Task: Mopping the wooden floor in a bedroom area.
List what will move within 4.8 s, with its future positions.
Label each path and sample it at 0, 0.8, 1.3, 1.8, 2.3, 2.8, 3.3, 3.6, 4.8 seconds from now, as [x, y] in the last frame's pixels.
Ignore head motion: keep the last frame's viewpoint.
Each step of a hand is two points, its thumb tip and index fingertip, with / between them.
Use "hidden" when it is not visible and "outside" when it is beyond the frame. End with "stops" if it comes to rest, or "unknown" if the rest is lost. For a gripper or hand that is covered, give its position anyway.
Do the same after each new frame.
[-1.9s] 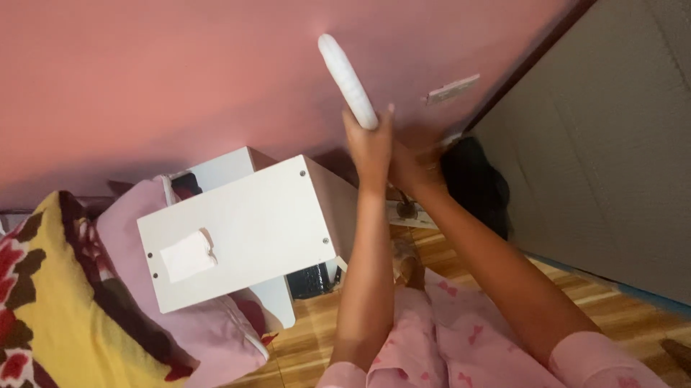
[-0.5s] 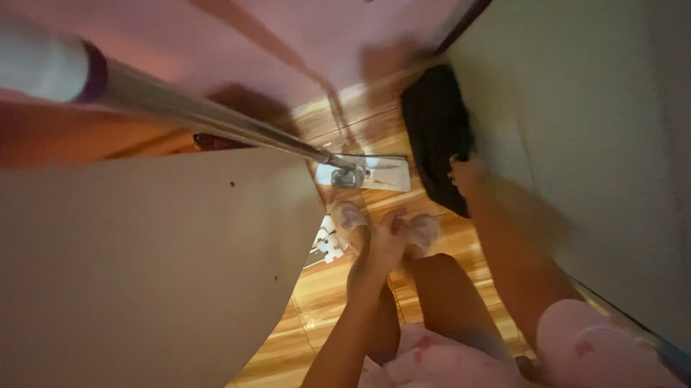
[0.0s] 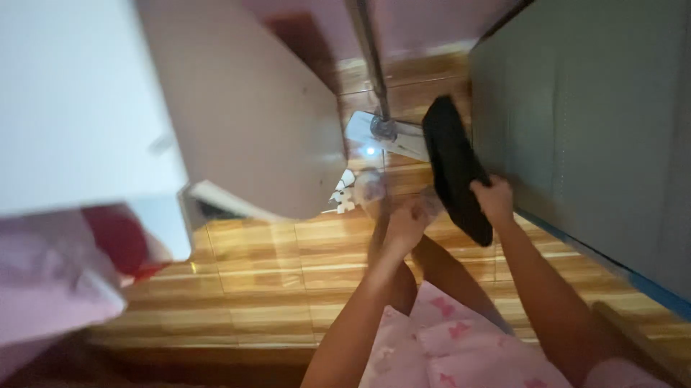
flat mop with metal pole and white grip: [367, 48] [367, 48] [367, 48] [367, 48] [367, 48] [367, 48] [367, 48] [367, 48] [407, 295]
black laptop bag: [456, 167] [302, 268] [300, 234] [318, 210] [313, 206] [300, 207] stops
left hand: [425, 212]/[424, 202] [306, 295]/[305, 279] [294, 265]/[289, 255] [303, 218]/[293, 206] [293, 218]/[280, 203] [280, 311]/[287, 301] [335, 264]/[341, 250] [393, 207]/[401, 192] outside
right hand: [469, 181]/[474, 187] [303, 303]/[314, 288] [297, 265]/[303, 253] [306, 222]/[305, 209] [317, 244]/[327, 231] [288, 303]/[288, 298] [363, 206]/[369, 189] [344, 38]/outside [421, 277]/[395, 278]

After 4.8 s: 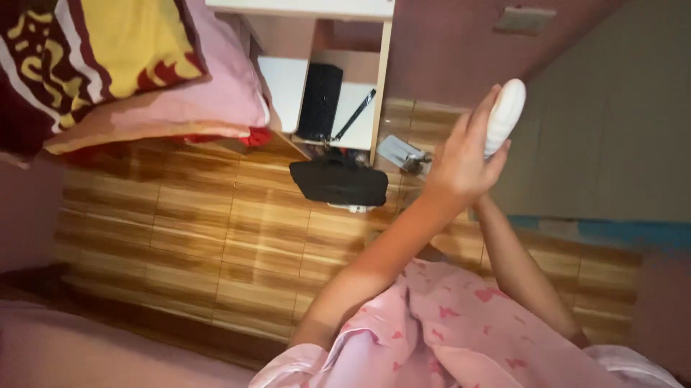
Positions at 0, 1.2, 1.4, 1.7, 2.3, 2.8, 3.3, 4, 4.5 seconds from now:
flat mop with metal pole and white grip: [459, 151] [448, 223] [444, 232] [446, 245] [456, 205] [453, 216] [450, 232] [449, 255] [461, 222]
left hand: [504, 144]/[494, 84] [498, 288]/[476, 248] [465, 326]/[446, 292] [471, 352]/[449, 321] [483, 286]/[465, 260] [481, 291]/[460, 265] [479, 317]/[461, 294] [493, 368]/[469, 330] [479, 309]/[471, 291]
right hand: [469, 144]/[449, 148] [441, 247]/[440, 227] [430, 268]/[432, 258] [434, 297]/[440, 292] [465, 234]/[465, 226] [470, 255]/[469, 225] [469, 283]/[454, 260] [449, 311]/[434, 296] [458, 267]/[452, 259]

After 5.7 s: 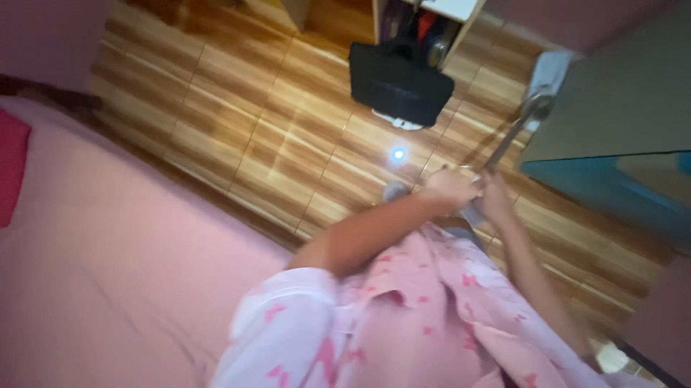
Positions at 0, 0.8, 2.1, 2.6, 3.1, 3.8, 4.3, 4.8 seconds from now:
flat mop with metal pole and white grip: [499, 153] [471, 147] [530, 101] [521, 141] [540, 103] [507, 125] [511, 154] [523, 164]
left hand: [465, 197]/[475, 193] [447, 212]/[445, 186] [528, 149]/[509, 130] [523, 208]/[505, 177] [537, 160]/[518, 138] [509, 183]/[495, 157] [465, 222]/[483, 191] [457, 218]/[479, 201]
right hand: [469, 193]/[475, 168] [435, 191]/[435, 184] [503, 145]/[500, 130] [483, 191]/[482, 188] [508, 130]/[505, 137] [469, 157]/[464, 167] [458, 198]/[460, 195] [463, 197]/[468, 194]

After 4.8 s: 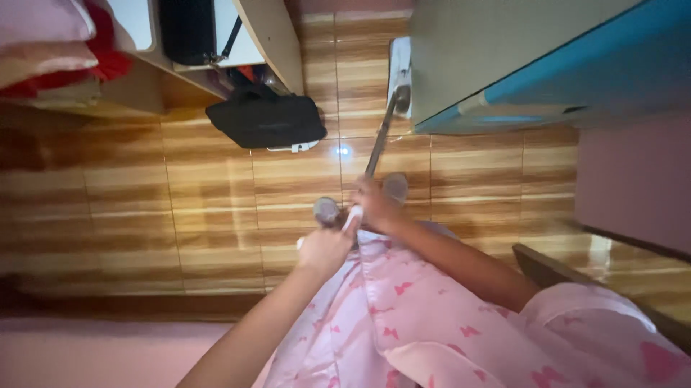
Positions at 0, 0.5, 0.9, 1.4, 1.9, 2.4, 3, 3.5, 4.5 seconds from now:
flat mop with metal pole and white grip: [375, 160] [324, 196] [316, 192] [317, 181] [322, 162] [347, 134] [347, 139] [360, 174] [370, 161]
left hand: [339, 243]/[351, 216] [285, 287]/[291, 257] [282, 278]/[287, 242] [284, 269]/[284, 232] [314, 247]/[307, 214] [350, 212]/[335, 186] [360, 205]/[341, 187] [365, 258]/[350, 237] [379, 241]/[359, 217]
right hand: [349, 210]/[353, 203] [301, 248]/[302, 239] [296, 235]/[299, 226] [302, 209]/[305, 206] [318, 186]/[317, 186] [344, 163]/[349, 173] [347, 172]/[346, 171] [358, 216]/[359, 212] [368, 204]/[363, 198]

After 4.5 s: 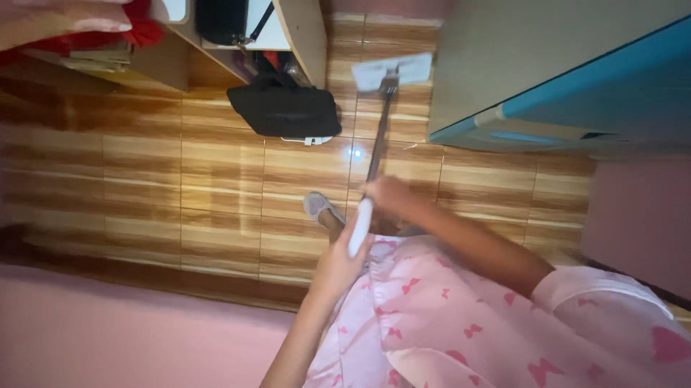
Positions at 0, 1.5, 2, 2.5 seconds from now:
flat mop with metal pole and white grip: [376, 160] [312, 187] [286, 193] [303, 187]
left hand: [372, 237]/[357, 212] [227, 256]/[244, 225] [190, 261]/[213, 227] [234, 257]/[247, 224]
right hand: [369, 202]/[365, 196] [274, 212]/[277, 207] [257, 221]/[259, 214] [278, 211]/[278, 204]

